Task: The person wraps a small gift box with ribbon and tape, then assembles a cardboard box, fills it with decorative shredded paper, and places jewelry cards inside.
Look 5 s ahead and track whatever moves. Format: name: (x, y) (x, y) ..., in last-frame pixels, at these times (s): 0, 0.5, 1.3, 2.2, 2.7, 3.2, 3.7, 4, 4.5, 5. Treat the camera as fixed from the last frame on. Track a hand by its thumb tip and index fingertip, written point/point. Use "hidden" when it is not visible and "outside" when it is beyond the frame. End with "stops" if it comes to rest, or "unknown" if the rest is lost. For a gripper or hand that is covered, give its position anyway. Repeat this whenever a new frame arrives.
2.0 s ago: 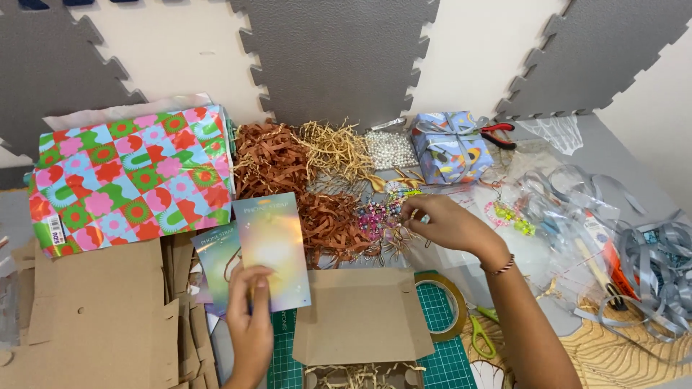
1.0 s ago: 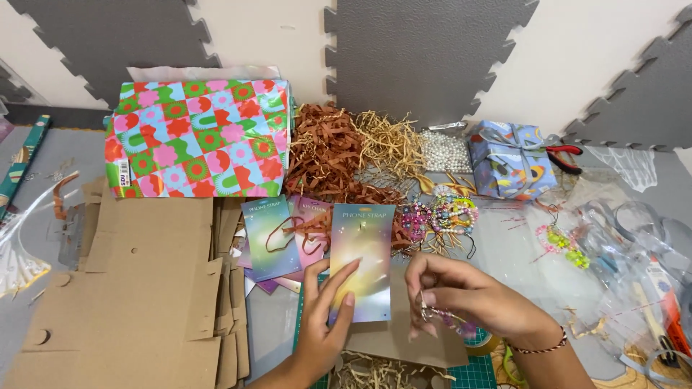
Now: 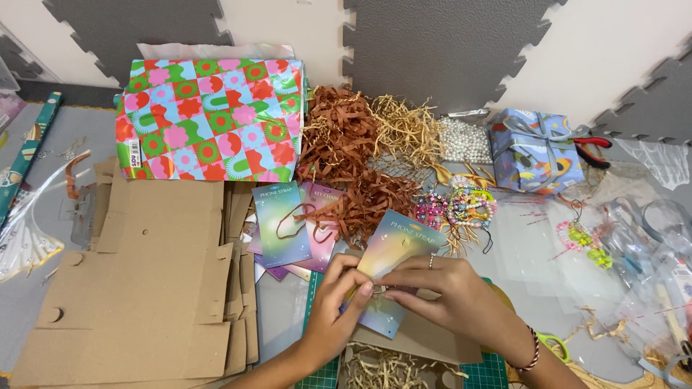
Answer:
pastel gradient phone strap card: (394, 272) (391, 274) (388, 271) (389, 287) (381, 291) (386, 304) (389, 331) (386, 337) (386, 339) (390, 353)
pink and yellow beaded strap with metal clasp: (387, 291) (381, 290) (377, 286) (384, 289) (380, 296) (431, 269) (414, 295) (414, 299) (415, 305) (423, 319)
left hand: (368, 283)/(371, 295) (367, 285)/(365, 298) (367, 282)/(362, 291) (369, 283)/(371, 299) (369, 293)/(368, 302) (368, 303)/(367, 255) (383, 332)/(385, 307) (384, 316)/(399, 298) (382, 318)/(397, 298) (388, 329)/(401, 331)
right hand: (387, 298)/(376, 284) (385, 293)/(383, 284) (382, 293)/(380, 279) (382, 294)/(398, 285) (379, 296)/(389, 285) (432, 273)/(441, 270) (414, 299)/(425, 291) (413, 301)/(426, 297) (420, 311)/(429, 301) (422, 323)/(440, 320)

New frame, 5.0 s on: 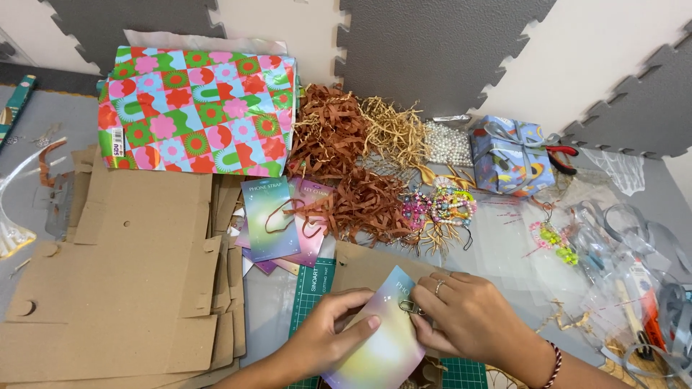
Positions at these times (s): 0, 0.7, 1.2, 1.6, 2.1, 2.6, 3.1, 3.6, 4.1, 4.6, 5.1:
pastel gradient phone strap card: (383, 340) (375, 341) (373, 350) (374, 352) (384, 350) (382, 349) (385, 358) (385, 358) (375, 352) (359, 334) (364, 315)
pink and yellow beaded strap with metal clasp: (413, 309) (395, 315) (388, 317) (386, 314) (399, 307) (394, 306) (398, 322) (400, 323) (400, 319) (403, 318) (362, 342)
left hand: (382, 317)/(393, 320) (374, 303)/(378, 317) (375, 305)/(372, 329) (374, 306)/(374, 331) (371, 309)/(364, 281) (377, 304)/(391, 302) (380, 315)/(392, 315) (379, 316)/(388, 318) (376, 307)/(379, 315) (372, 313)/(381, 292) (360, 297)/(373, 274)
right hand: (413, 312)/(429, 309) (395, 329)/(411, 330) (386, 320)/(402, 317) (388, 311)/(397, 312) (405, 302)/(414, 305) (397, 306)/(404, 306) (411, 316)/(411, 320) (412, 318)/(417, 320) (403, 327)/(418, 322) (395, 323)/(405, 339) (380, 297)/(381, 257)

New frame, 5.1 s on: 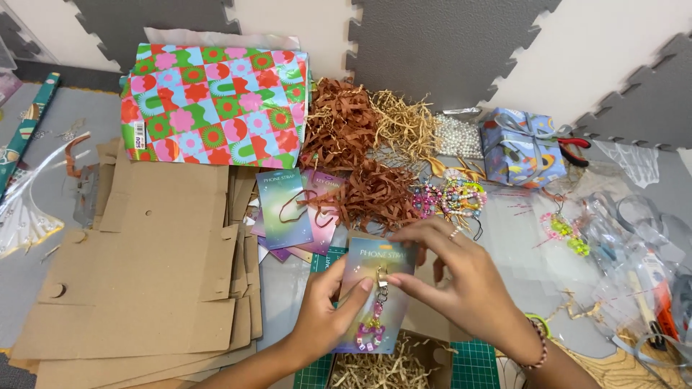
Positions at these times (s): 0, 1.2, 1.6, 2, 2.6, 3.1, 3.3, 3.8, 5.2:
pastel gradient phone strap card: (374, 296) (397, 264) (409, 261) (371, 305) (357, 282) (355, 281) (360, 284) (366, 287) (371, 301)
pink and yellow beaded strap with metal clasp: (373, 322) (394, 284) (387, 272) (373, 317) (358, 293) (355, 293) (361, 295) (365, 296) (369, 308)
clear plastic sleeve: (515, 231) (515, 231) (515, 231) (515, 231) (507, 226) (512, 230) (522, 234) (514, 234) (562, 228)
left hand: (371, 279)/(382, 259) (391, 297)/(379, 263) (345, 275)/(345, 262) (367, 284)/(361, 282) (364, 271)/(344, 228) (363, 268)/(345, 229) (370, 267)/(350, 229) (374, 269)/(356, 230) (369, 285)/(362, 283)
right hand: (390, 278)/(391, 241) (417, 239)/(440, 247) (424, 232)/(446, 238) (391, 280)/(399, 267) (505, 219)/(509, 191) (528, 205)/(516, 202) (544, 200)/(529, 197) (523, 217)/(521, 213) (589, 180)/(575, 183)

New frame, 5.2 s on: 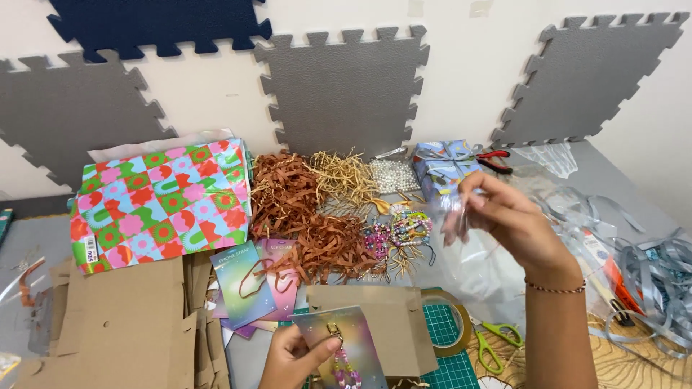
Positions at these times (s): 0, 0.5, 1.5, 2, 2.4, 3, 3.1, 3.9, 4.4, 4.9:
pastel gradient phone strap card: (344, 357) (338, 360) (388, 357) (401, 348) (349, 378) (375, 361) (385, 352) (367, 268) (371, 260) (377, 263)
pink and yellow beaded strap with metal clasp: (343, 364) (325, 363) (374, 375) (426, 355) (371, 377) (397, 361) (405, 348) (384, 283) (385, 278) (394, 282)
clear plastic sleeve: (463, 243) (359, 316) (343, 337) (293, 355) (320, 354) (330, 368) (328, 367) (335, 360) (333, 355) (336, 360)
left hand: (338, 340)/(332, 340) (330, 348)/(325, 344) (318, 329)/(323, 313) (283, 299)/(318, 299) (313, 324)/(341, 312) (329, 331)/(352, 327) (326, 330)/(348, 319) (326, 333)/(343, 342) (327, 337)/(350, 317) (328, 333)/(350, 319)
right hand: (472, 197)/(465, 203) (359, 282)/(353, 282) (396, 340)/(399, 326) (401, 330)/(402, 316) (340, 360)/(330, 349) (360, 340)/(360, 331) (373, 320)/(370, 312) (397, 249)/(401, 251) (408, 244)/(419, 247) (409, 242)/(419, 244)

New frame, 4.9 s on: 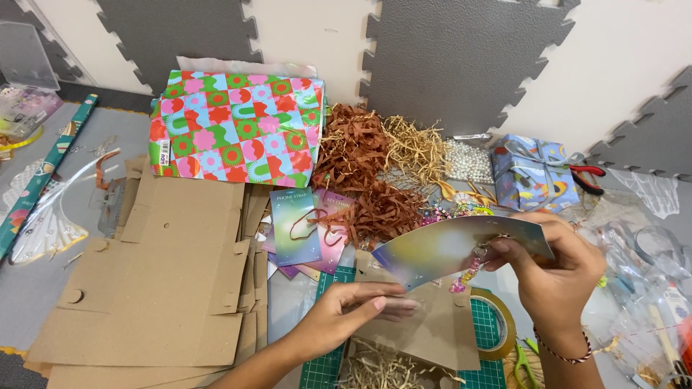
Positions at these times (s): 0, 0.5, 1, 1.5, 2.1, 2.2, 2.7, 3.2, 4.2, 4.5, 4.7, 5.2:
pastel gradient phone strap card: (454, 246) (446, 256) (431, 266) (419, 252) (402, 246) (408, 247) (403, 241) (412, 250) (398, 270) (399, 269) (398, 268) (393, 261)
pink and yellow beaded strap with metal clasp: (469, 271) (467, 280) (451, 281) (442, 273) (418, 257) (420, 258) (399, 266) (402, 272) (393, 282) (407, 262) (403, 276) (391, 272)
clear plastic sleeve: (386, 327) (386, 330) (379, 340) (374, 333) (378, 335) (380, 337) (378, 335) (378, 340) (379, 337) (385, 337) (384, 337) (377, 333)
left hand: (387, 300)/(408, 292) (384, 299)/(395, 290) (392, 305)/(382, 322) (379, 289)/(380, 299) (386, 293)/(392, 283) (388, 296)/(394, 287) (384, 296)/(394, 279) (388, 305)/(395, 290) (384, 297)/(393, 297) (381, 293)/(382, 311) (383, 298)/(395, 301) (376, 289)/(389, 288)
right hand: (500, 236)/(511, 241) (479, 241)/(491, 256) (447, 246)/(453, 239) (455, 284)/(481, 261) (421, 265)/(420, 265) (420, 266)/(418, 264) (406, 285)/(400, 269) (463, 229)/(477, 181) (395, 288)/(385, 279) (409, 252)/(409, 250) (406, 278)/(398, 262) (394, 286)/(392, 272)

